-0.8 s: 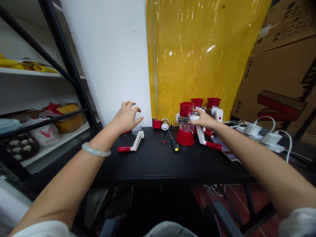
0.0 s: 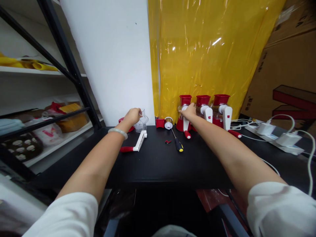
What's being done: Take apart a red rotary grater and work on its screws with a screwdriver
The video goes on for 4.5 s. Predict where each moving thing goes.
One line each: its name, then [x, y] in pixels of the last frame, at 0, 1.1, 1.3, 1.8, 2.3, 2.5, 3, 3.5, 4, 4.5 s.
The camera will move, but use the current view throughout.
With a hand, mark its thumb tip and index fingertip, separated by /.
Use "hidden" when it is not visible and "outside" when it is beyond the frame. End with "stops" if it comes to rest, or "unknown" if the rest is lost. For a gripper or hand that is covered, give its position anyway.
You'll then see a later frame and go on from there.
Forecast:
clear plastic grater housing: [141, 122] [155, 120] [153, 123] [148, 120] [148, 120] [149, 120] [156, 125] [159, 127] [160, 128] [161, 132]
black and yellow screwdriver: [177, 142] [177, 142] [177, 142] [176, 140] [185, 133] [193, 117] [199, 117] [198, 119] stops
left hand: [142, 116]/[141, 115] [143, 115]/[141, 118] [144, 115]/[142, 119] [137, 114]/[136, 119] [136, 115]/[136, 119] [137, 116]/[137, 120] [143, 118]/[143, 122] [146, 121]/[147, 125] [148, 120]/[148, 125] [148, 123]/[151, 126]
right hand: [180, 111]/[189, 105] [181, 113]/[189, 107] [180, 113]/[190, 105] [172, 145]/[179, 140] [183, 135]/[185, 133] [196, 117]/[197, 117] [216, 112]/[215, 114] [214, 114]/[215, 116] [211, 114]/[212, 116] [211, 113]/[211, 117]

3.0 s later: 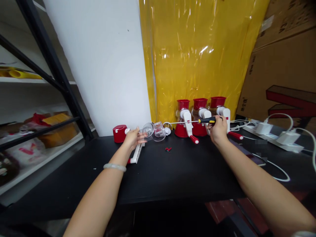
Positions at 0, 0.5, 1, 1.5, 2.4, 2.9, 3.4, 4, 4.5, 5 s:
clear plastic grater housing: [154, 132] [158, 134] [158, 135] [160, 139] [166, 143] stops
black and yellow screwdriver: [198, 121] [197, 123] [195, 124] [196, 125] [204, 126] [200, 126] [199, 126] [196, 124] stops
left hand: [140, 126]/[140, 130] [143, 128]/[144, 133] [145, 128]/[146, 132] [145, 131]/[149, 133] [150, 137]/[155, 138] [154, 138]/[152, 142] [167, 141]/[165, 130] [169, 144]/[163, 132] stops
right hand: [216, 115]/[215, 117] [214, 117]/[215, 119] [211, 118]/[212, 119] [211, 116]/[210, 120] [225, 116]/[222, 119] [220, 116]/[216, 120] [215, 117]/[215, 120] [209, 113]/[209, 117] [209, 115]/[210, 120] [212, 116]/[209, 120]

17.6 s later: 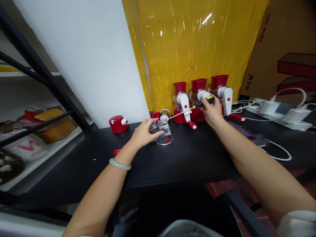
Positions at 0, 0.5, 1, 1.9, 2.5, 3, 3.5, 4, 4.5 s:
right hand: [202, 99]/[209, 95] [204, 97]/[209, 98] [205, 98]/[210, 98] [206, 98]/[210, 100] [209, 97]/[210, 98] [207, 97]/[212, 97] [204, 98]/[210, 98] [205, 98]/[210, 99] [209, 96]/[209, 100]

